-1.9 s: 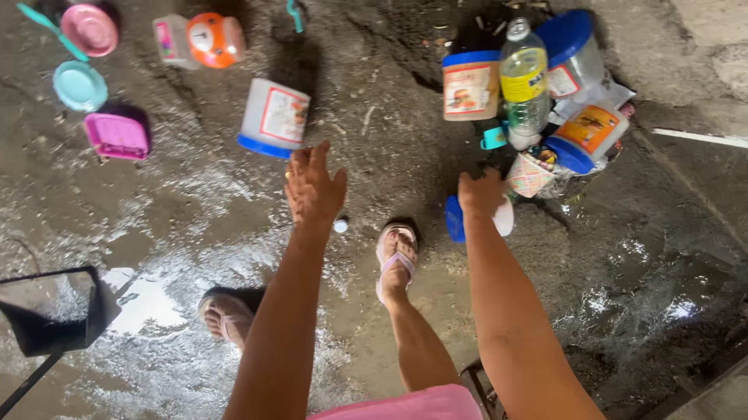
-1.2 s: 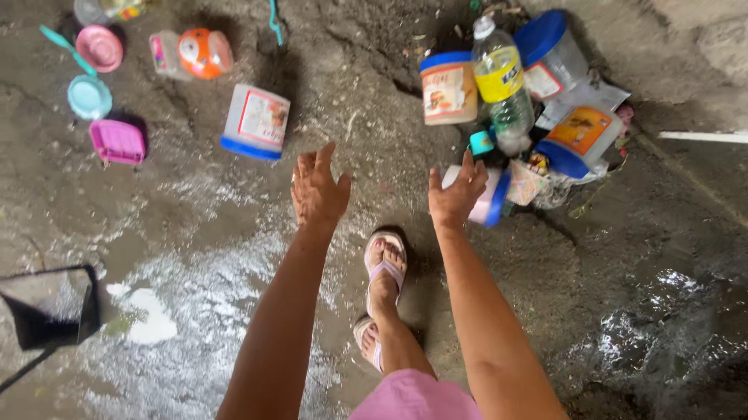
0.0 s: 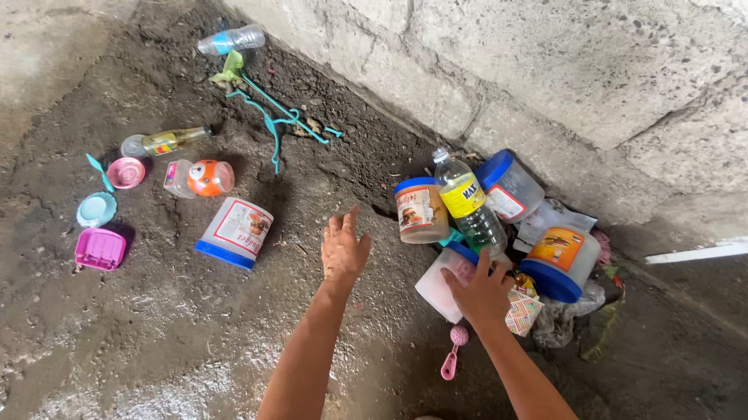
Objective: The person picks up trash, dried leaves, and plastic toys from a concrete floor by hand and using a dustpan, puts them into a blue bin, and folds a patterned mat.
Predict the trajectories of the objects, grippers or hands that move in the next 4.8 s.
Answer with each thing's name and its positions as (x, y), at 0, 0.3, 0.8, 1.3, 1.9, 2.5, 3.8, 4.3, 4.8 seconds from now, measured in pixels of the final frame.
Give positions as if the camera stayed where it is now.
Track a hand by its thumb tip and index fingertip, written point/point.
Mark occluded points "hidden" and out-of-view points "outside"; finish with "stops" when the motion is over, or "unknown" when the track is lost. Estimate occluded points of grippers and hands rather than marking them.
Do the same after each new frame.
pinkish-white jar with blue lid: (450, 281) (397, 286) (332, 305) (300, 271) (296, 291) stops
white jar with burger label and blue lid: (236, 232) (236, 232) (236, 232) (233, 227) (232, 235) (242, 279) stops
brownish Budget jar with blue lid: (421, 210) (421, 210) (421, 210) (421, 210) (419, 208) (305, 218) (322, 238) stops
large plastic bottle with yellow label: (466, 202) (466, 202) (466, 202) (466, 202) (466, 202) (466, 202) (431, 190) (504, 180) (668, 303)
left hand: (367, 238)/(353, 206) (371, 244)/(360, 232) (326, 244)/(328, 261) (251, 252)/(221, 245) (253, 260)/(186, 234) (269, 245)/(249, 221) (391, 223)/(387, 201) (434, 227)/(436, 203) (567, 275)/(583, 259)
right hand: (444, 274)/(482, 247) (392, 296)/(415, 259) (319, 295)/(330, 254) (321, 271)/(318, 260) (400, 227)/(437, 184) (332, 250)/(340, 203) (413, 235)/(438, 204) (470, 217)/(512, 195) (625, 304)/(688, 316)

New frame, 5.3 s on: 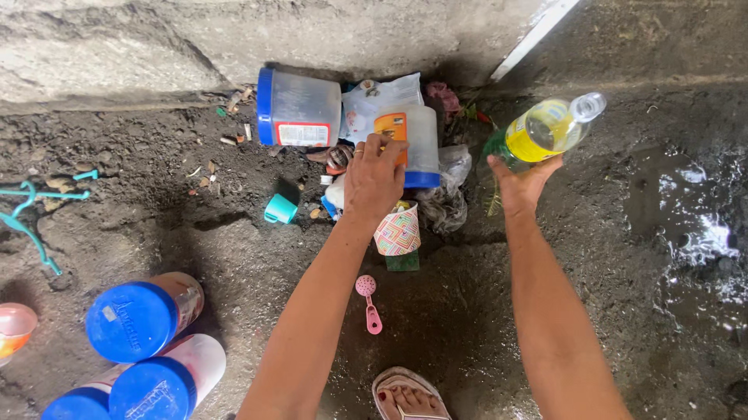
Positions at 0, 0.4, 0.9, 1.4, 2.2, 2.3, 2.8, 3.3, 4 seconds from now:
brownish Budget jar with blue lid: (144, 316) (144, 316) (144, 316) (144, 316) (144, 316) (144, 316) (144, 316) (140, 305) outside
clear jar with red-bordered label and blue lid: (299, 110) (299, 110) (300, 121) (244, 171) outside outside outside stops
orange-label jar with blue lid: (409, 146) (409, 146) (405, 149) (370, 115) (50, 366) (69, 385) outside outside outside
large plastic bottle with yellow label: (542, 131) (541, 123) (527, 138) stops
left hand: (400, 169)/(403, 146) (308, 141)/(263, 114) (288, 148)/(261, 140) (216, 179)/(189, 165) outside outside outside outside outside
right hand: (493, 155)/(553, 139) (442, 160)/(503, 140) (395, 195)/(378, 111) (359, 149)/(360, 71) outside/(44, 350) outside/(52, 375) (118, 323)/(113, 270) (176, 338)/(94, 305) outside

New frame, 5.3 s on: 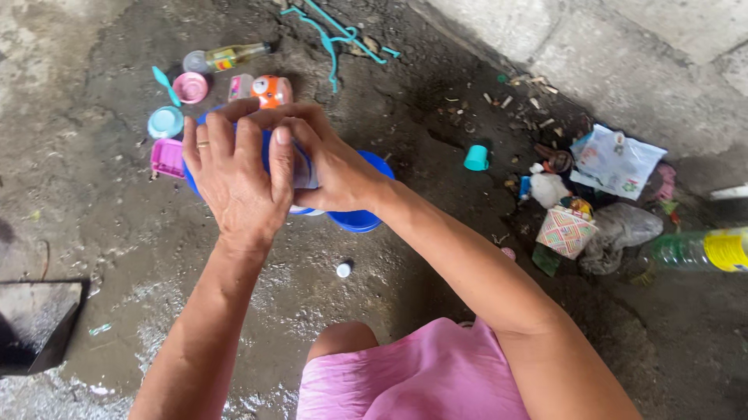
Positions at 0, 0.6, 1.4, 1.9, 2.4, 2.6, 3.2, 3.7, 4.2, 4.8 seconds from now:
brownish Budget jar with blue lid: (251, 157) (239, 185) stops
patterned paper cup with wrappers: (567, 230) (567, 230) (537, 216) (546, 185) (537, 148) (532, 146) (521, 136) (519, 137) (525, 140) (531, 120)
crumpled grey plastic bag: (619, 233) (619, 233) (619, 233) (600, 234) (608, 160) (603, 164) (589, 152) (603, 144) (598, 141) (630, 175)
empty detergent packet: (617, 162) (617, 162) (617, 162) (617, 162) (617, 162) (617, 162) (623, 142) (631, 146) (629, 140) (635, 152)
orange-brown scrap: hidden hidden (606, 194) (581, 183) stops
left hand: (288, 129)/(269, 118) (503, 152)/(501, 133) (527, 230)/(527, 202) (536, 201)/(528, 183) (528, 169)/(519, 154) (523, 168)/(513, 151) (511, 159)/(503, 145) (510, 161)/(502, 147) (516, 164)/(508, 150) (520, 150)/(516, 134)
right hand: (283, 196)/(275, 124) (552, 171)/(567, 160) (575, 230)/(589, 211) (619, 220)/(623, 218) (649, 156)/(659, 151) (640, 177)/(666, 179) (601, 157)/(625, 162) (576, 158)/(621, 166) (562, 151)/(615, 160) (628, 168)/(644, 166)

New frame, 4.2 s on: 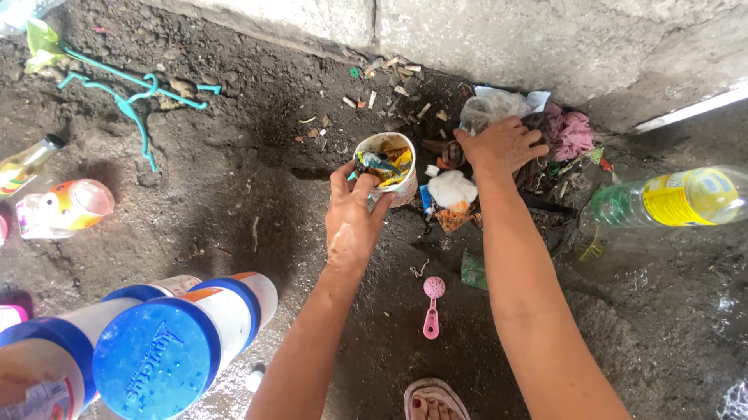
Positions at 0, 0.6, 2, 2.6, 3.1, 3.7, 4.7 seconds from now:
patterned paper cup with wrappers: (387, 168) (364, 163) hidden hidden hidden outside outside
crumpled grey plastic bag: (491, 113) (539, 145) hidden hidden hidden hidden outside
empty detergent packet: (524, 102) (534, 114) hidden hidden hidden hidden hidden
left hand: (392, 196)/(376, 183) (375, 198)/(359, 181) unknown
right hand: (456, 138)/(518, 127) (533, 137)/(551, 127) unknown

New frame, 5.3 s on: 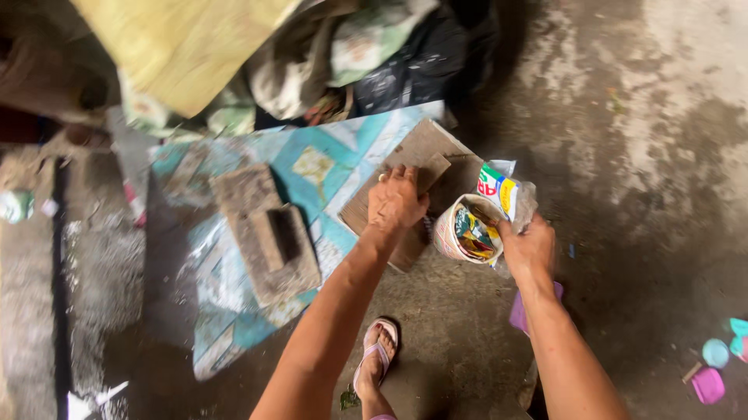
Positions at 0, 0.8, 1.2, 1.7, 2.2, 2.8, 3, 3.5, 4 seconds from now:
patterned paper cup with wrappers: (469, 230) (553, 208) (453, 208) (519, 220) (553, 220) (452, 227) (449, 209) outside outside
crumpled grey plastic bag: (522, 207) (623, 206) (512, 199) (584, 213) (620, 217) (514, 210) (517, 182) outside outside
empty detergent packet: (498, 188) (613, 179) (484, 177) (568, 187) (612, 190) (482, 193) (488, 162) outside outside
wide brown wooden float: (411, 189) (476, 153) stops
narrow grey wooden float: (267, 233) (267, 233) (261, 233) (405, 157) (553, 157) stops
teal patterned mat: (292, 222) (292, 222) (292, 222) (292, 222) (292, 222) (302, 202) (288, 154) outside outside
left hand: (425, 197)/(412, 169) (412, 182)/(400, 162) (279, 241)/(253, 239) (420, 181)/(396, 170) (437, 192)/(424, 169) (332, 253)/(332, 248) (266, 221)/(266, 215) outside outside
right hand: (502, 222)/(512, 211) (590, 213)/(600, 201) (486, 209)/(492, 195) (557, 224)/(569, 213) (590, 227)/(604, 215) (486, 221)/(494, 209) (490, 198)/(506, 189) outside outside

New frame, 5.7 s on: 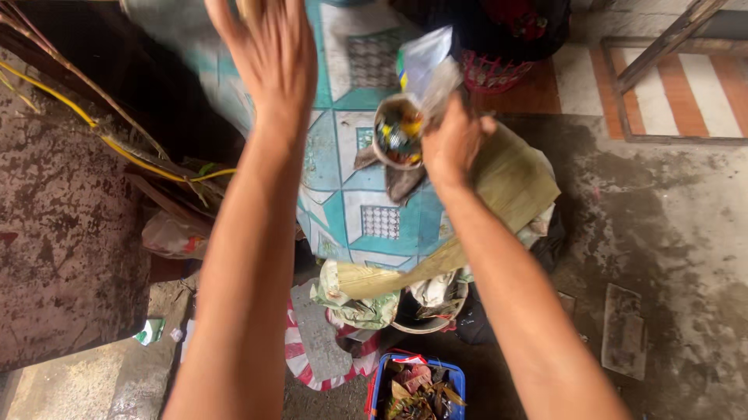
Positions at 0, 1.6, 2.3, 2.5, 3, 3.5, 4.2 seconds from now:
patterned paper cup with wrappers: (401, 131) hidden outside stops
crumpled grey plastic bag: (441, 89) hidden (418, 416) stops
empty detergent packet: (423, 61) hidden (409, 382) stops
blue plastic bin: (417, 390) (417, 390) (417, 390) (417, 390) (410, 395) outside outside

